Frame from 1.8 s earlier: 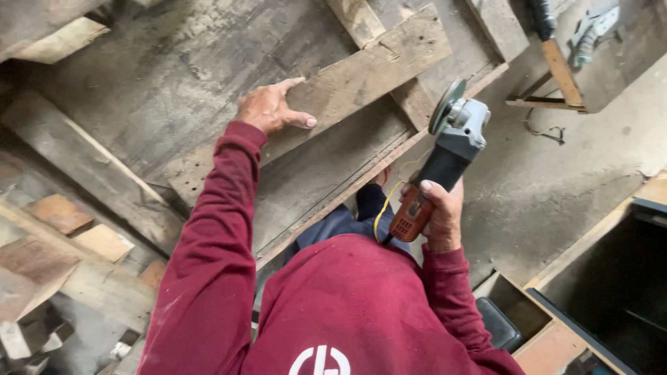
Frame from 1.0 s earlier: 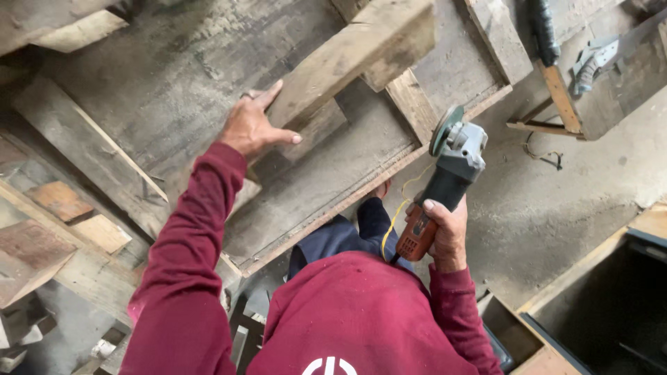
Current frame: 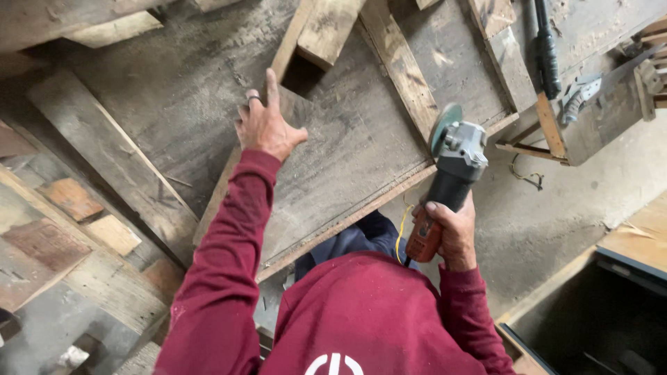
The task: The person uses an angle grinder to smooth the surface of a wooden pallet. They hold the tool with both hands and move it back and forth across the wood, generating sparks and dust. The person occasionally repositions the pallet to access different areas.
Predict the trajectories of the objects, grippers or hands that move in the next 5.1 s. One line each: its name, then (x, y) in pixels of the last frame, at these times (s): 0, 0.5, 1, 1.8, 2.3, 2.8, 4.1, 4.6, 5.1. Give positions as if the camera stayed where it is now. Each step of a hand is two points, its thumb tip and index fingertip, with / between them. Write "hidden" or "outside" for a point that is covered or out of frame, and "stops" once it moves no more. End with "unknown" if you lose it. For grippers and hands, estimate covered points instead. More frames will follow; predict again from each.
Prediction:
angle grinder: (449, 185) (445, 149) (414, 138) (330, 160) (462, 88) (511, 46) (402, 35) (348, 98) (341, 170)
wooden pallet plank with three blocks: (273, 109) (271, 115) (255, 106) (287, 128) (289, 130) (272, 146) (289, 146) stops
left hand: (305, 135)/(265, 64) (292, 150)/(254, 76) (258, 136)/(223, 99) (258, 194)/(244, 182) (256, 187)/(229, 176) (362, 36)/outside (468, 118)/(382, 75) (390, 172)/(371, 151) (348, 181)/(345, 153)
right hand: (430, 204)/(441, 186) (432, 172)/(439, 142) (417, 164)/(410, 133) (336, 187)/(329, 153) (450, 120)/(459, 87) (503, 84)/(500, 53) (403, 74)/(400, 37) (349, 124)/(346, 92) (354, 201)/(346, 158)

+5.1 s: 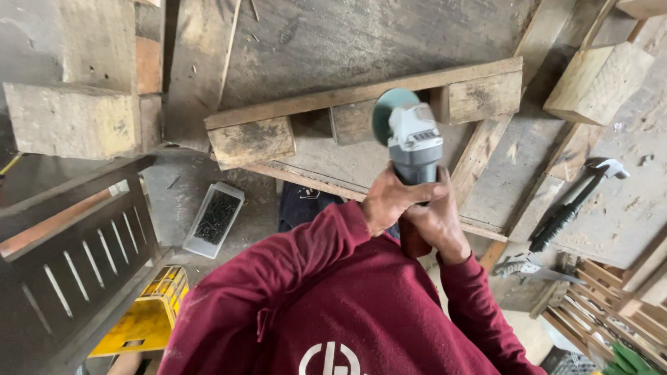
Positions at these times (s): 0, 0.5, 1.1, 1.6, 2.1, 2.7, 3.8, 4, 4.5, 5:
angle grinder: (416, 170) (422, 185) (429, 158) (424, 169) (413, 148) (405, 136) (428, 134) (434, 134) (452, 134) (399, 131)
left hand: (436, 187)/(430, 161) (442, 191)/(438, 184) (451, 164)/(446, 163) (448, 157)/(445, 159) (432, 153)/(432, 151) (422, 136)/(418, 133) (448, 132)/(447, 130) (450, 134)/(448, 133) (472, 134)/(471, 131) (416, 132)/(415, 130)
right hand: (398, 202)/(420, 163) (414, 238)/(431, 186) (428, 212)/(443, 165) (423, 212)/(440, 158) (413, 203)/(434, 149) (417, 191)/(430, 129) (441, 189)/(452, 129) (441, 189)/(457, 127) (457, 186)/(471, 131) (422, 188)/(425, 124)

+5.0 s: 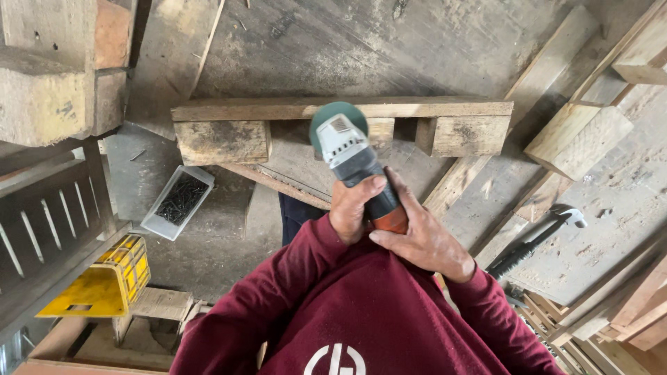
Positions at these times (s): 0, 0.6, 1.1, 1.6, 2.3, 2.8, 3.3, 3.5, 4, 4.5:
angle grinder: (362, 174) (407, 177) (453, 183) (488, 183) (506, 179) (458, 171) (519, 181) (510, 193) (505, 201) (511, 185)
left hand: (378, 181)/(379, 175) (422, 184)/(422, 178) (473, 194)/(470, 187) (508, 195)/(505, 185) (532, 190)/(525, 181) (480, 184)/(473, 173) (541, 191)/(537, 186) (538, 209)/(531, 202) (536, 207)/(525, 194) (532, 211)/(522, 205)
right hand: (375, 237)/(390, 169) (405, 236)/(430, 174) (442, 235)/(474, 179) (473, 234)/(505, 183) (484, 229)/(521, 180) (453, 229)/(484, 171) (499, 228)/(534, 189) (494, 245)/(520, 201) (492, 244)/(512, 201) (496, 246)/(512, 206)

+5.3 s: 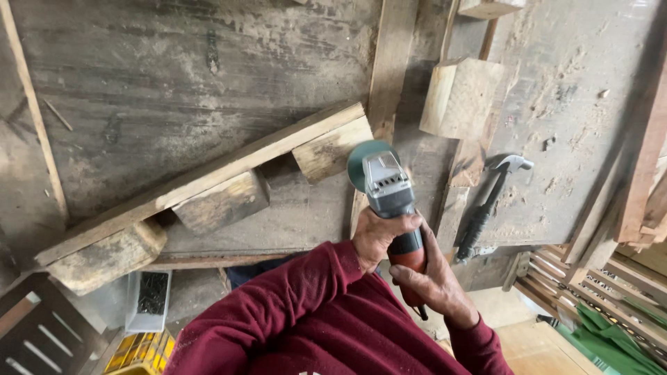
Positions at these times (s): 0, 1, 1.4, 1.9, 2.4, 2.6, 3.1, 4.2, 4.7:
angle grinder: (395, 215) (372, 230) (400, 220) (381, 213) (384, 209) (403, 206) (398, 209) (379, 184) (362, 205)
left hand: (417, 212)/(412, 203) (393, 238)/(387, 223) (421, 230)/(417, 217) (403, 224)/(395, 213) (403, 216)/(397, 205) (425, 217)/(423, 209) (423, 213)/(416, 203) (401, 203)/(397, 194) (385, 210)/(381, 198)
right hand: (394, 265)/(413, 210) (375, 285)/(393, 218) (396, 273)/(417, 207) (384, 268)/(405, 205) (389, 264)/(406, 201) (403, 263)/(423, 203) (402, 264)/(415, 204) (384, 253)/(397, 202) (371, 266)/(387, 196)

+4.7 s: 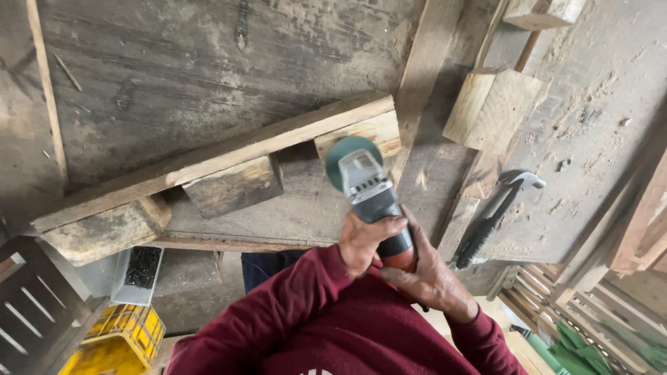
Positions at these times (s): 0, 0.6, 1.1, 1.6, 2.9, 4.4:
angle grinder: (378, 209) (385, 199) (382, 199) (370, 223) (419, 208) (414, 208)
left hand: (404, 219)/(399, 206) (404, 219)/(400, 203) (405, 214)/(399, 197) (390, 233)/(387, 222) (443, 224)/(436, 213) (440, 225)/(431, 206)
right hand: (379, 272)/(403, 203) (386, 262)/(412, 195) (381, 262)/(410, 192) (372, 284)/(392, 215) (414, 270)/(439, 206) (413, 269)/(435, 204)

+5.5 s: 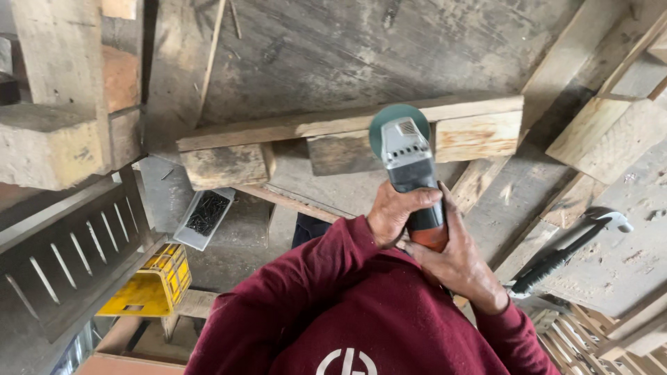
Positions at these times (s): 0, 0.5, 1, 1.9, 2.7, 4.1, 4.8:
angle grinder: (414, 182) (319, 188) (302, 195) (331, 200) (195, 207) (178, 204) (249, 197)
left hand: (434, 193)/(436, 185) (331, 203)/(339, 193) (310, 205)/(321, 194) (341, 209)/(351, 202) (193, 215)/(214, 203) (180, 208)/(201, 194) (254, 210)/(265, 200)
right hand: (407, 245)/(443, 180) (322, 250)/(350, 186) (316, 251)/(332, 189) (336, 255)/(356, 196) (218, 263)/(222, 197) (198, 259)/(207, 190) (257, 259)/(282, 195)

